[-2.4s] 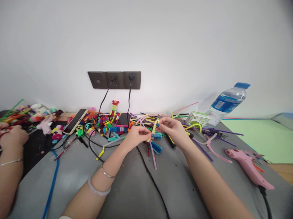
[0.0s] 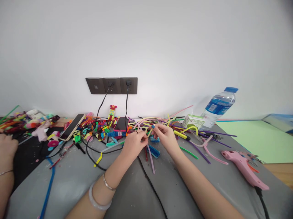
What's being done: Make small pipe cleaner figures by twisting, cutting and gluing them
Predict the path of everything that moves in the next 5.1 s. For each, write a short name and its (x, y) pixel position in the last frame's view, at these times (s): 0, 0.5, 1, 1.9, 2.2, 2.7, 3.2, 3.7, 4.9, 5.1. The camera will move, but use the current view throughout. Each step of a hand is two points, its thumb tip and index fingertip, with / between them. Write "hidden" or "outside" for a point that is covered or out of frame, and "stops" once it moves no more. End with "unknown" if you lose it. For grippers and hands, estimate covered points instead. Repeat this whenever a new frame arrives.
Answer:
pale yellow pipe cleaner: (150, 131) (161, 131) (152, 133) (153, 135) (151, 136) (149, 134) (149, 137) stops
left hand: (144, 139)/(146, 141) (149, 135)/(150, 134) (152, 137)/(152, 131) (154, 135)/(155, 134) (154, 135)/(152, 135) (153, 133)/(150, 134) (153, 132)/(152, 136) (153, 132)/(152, 138) (152, 136)/(150, 138) (154, 135)/(149, 139)
right hand: (152, 125)/(151, 130) (160, 123)/(161, 123) (156, 126)/(156, 126) (154, 126)/(156, 127) (153, 128)/(154, 128) (152, 128)/(151, 126) (151, 130)/(151, 127) (150, 132)/(150, 127) stops

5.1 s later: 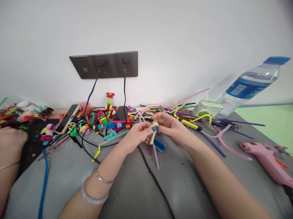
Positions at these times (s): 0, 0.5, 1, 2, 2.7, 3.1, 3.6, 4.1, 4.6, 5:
pale yellow pipe cleaner: (153, 131) (151, 123) (152, 129) (151, 129) (151, 125) (145, 119) (146, 118) (144, 117) (139, 114) (140, 112)
yellow and black wire cutters: (184, 123) (184, 123) (184, 123) (184, 123) (184, 123) (182, 121) (179, 119) (187, 109) (175, 135) (168, 133)
left hand: (158, 128)/(153, 132) (154, 122)/(150, 125) (156, 124)/(156, 126) (156, 125)/(158, 128) (153, 122)/(154, 128) (147, 118)/(146, 124) (147, 117)/(145, 124) (145, 116)/(145, 121) (139, 113)/(139, 121) (142, 116)/(143, 123)
right hand: (154, 127)/(153, 120) (153, 120)/(154, 121) (153, 120)/(154, 125) (154, 123)/(154, 126) (157, 118)/(156, 121) unknown

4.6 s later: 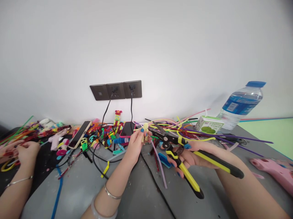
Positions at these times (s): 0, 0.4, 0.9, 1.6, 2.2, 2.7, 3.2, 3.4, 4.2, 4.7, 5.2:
pale yellow pipe cleaner: (146, 130) (147, 128) (147, 129) (152, 135) (159, 139) (178, 154) (168, 139) (166, 140) (171, 130) (159, 136) (157, 138)
yellow and black wire cutters: (179, 149) (172, 148) (167, 147) (184, 132) (192, 145) stops
folded blue pipe cleaner piece: (164, 160) (164, 160) (164, 160) (164, 160) (164, 160) (164, 160) (164, 160) (164, 160) (164, 152) (159, 140) (157, 140)
left hand: (146, 129)/(146, 136) (148, 131)/(149, 138) (145, 132)/(147, 138) (153, 133)/(152, 140) (163, 140)/(163, 147) (162, 145)/(162, 143) (164, 150)/(165, 144) (162, 148)/(164, 146) (162, 155)/(167, 149) (160, 143)/(158, 136) (161, 141)/(160, 135)
right hand: (185, 146)/(175, 156) (175, 148)/(172, 158) (164, 151)/(160, 148) (176, 134)/(183, 122) (162, 136)/(164, 139) (177, 147)/(181, 149) (171, 134)/(173, 135) (168, 133)/(171, 134) (173, 127)/(170, 126) (163, 136)/(164, 136) (161, 139)/(163, 139)

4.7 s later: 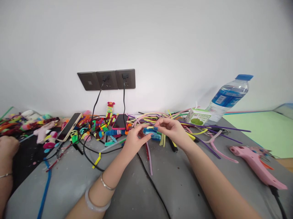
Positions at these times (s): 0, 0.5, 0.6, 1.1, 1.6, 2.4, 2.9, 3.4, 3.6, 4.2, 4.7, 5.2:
pale yellow pipe cleaner: (151, 128) (148, 129) (148, 129) (149, 131) (147, 128) (147, 128) (148, 129) (148, 133) (150, 136) (161, 119) (149, 128) (149, 129)
folded blue pipe cleaner piece: (150, 131) (147, 130) (147, 130) (148, 131) (147, 130) (147, 130) (147, 131) (148, 137) (150, 141) (155, 144) (159, 150) (159, 150)
left hand: (151, 134)/(150, 128) (152, 132)/(151, 127) (153, 133)/(152, 127) (153, 133)/(153, 127) (152, 130)/(152, 126) (146, 126)/(145, 128) (147, 126)/(146, 127) (150, 131)/(148, 135) (153, 135)/(151, 137) (156, 138)/(154, 138) (153, 132)/(150, 134) (156, 135)/(151, 137)
right hand: (154, 127)/(155, 128) (152, 130)/(154, 131) (153, 129)/(154, 130) (153, 130)/(153, 131) (153, 130)/(153, 131) (154, 132)/(154, 132) (154, 131)/(154, 133) (155, 138)/(154, 140) (155, 142)/(154, 145) (165, 124)/(165, 124) (155, 131)/(155, 131) (155, 131)/(155, 132)

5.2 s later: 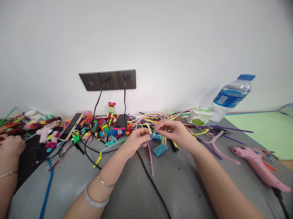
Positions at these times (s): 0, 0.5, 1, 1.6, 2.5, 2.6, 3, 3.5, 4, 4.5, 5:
pale yellow pipe cleaner: (150, 130) (157, 138) (154, 127) (153, 127) (150, 129) (149, 129) (149, 129) (148, 128) (146, 130) (148, 133) (148, 133)
left hand: (156, 135)/(152, 137) (160, 146)/(156, 148) (152, 134)/(151, 136) (149, 134)/(150, 137) (149, 131)/(149, 131) (150, 131)/(149, 130) (151, 130)/(149, 130) (150, 129)/(148, 131) (146, 130)/(141, 133) (149, 131)/(144, 131) (151, 130)/(148, 130)
right hand: (156, 131)/(156, 132) (156, 141)/(157, 143) (153, 128)/(155, 131) (153, 128)/(154, 131) (154, 128)/(152, 130) (154, 128)/(153, 131) (154, 128)/(153, 130) (154, 128)/(151, 130) (169, 124)/(163, 125) (166, 134)/(162, 133) (166, 130)/(163, 131)

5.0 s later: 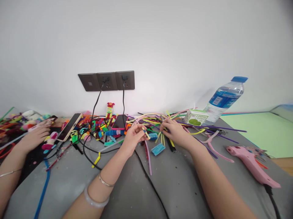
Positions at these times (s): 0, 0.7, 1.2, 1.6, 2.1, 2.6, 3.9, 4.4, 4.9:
pale yellow pipe cleaner: (146, 133) (146, 128) (147, 129) (148, 130) (150, 128) (149, 129) (148, 130) (151, 130) (150, 129)
short pale yellow pipe cleaner piece: (158, 136) (151, 126) (150, 128) (151, 129) (154, 127) (152, 129) stops
right hand: (164, 130)/(161, 132) (159, 126)/(160, 128) (157, 127)/(159, 129) (157, 128)/(159, 130) (156, 128)/(155, 127) (156, 128)/(154, 129) (157, 132)/(158, 133) (155, 130)/(154, 131) (154, 129)/(155, 131)

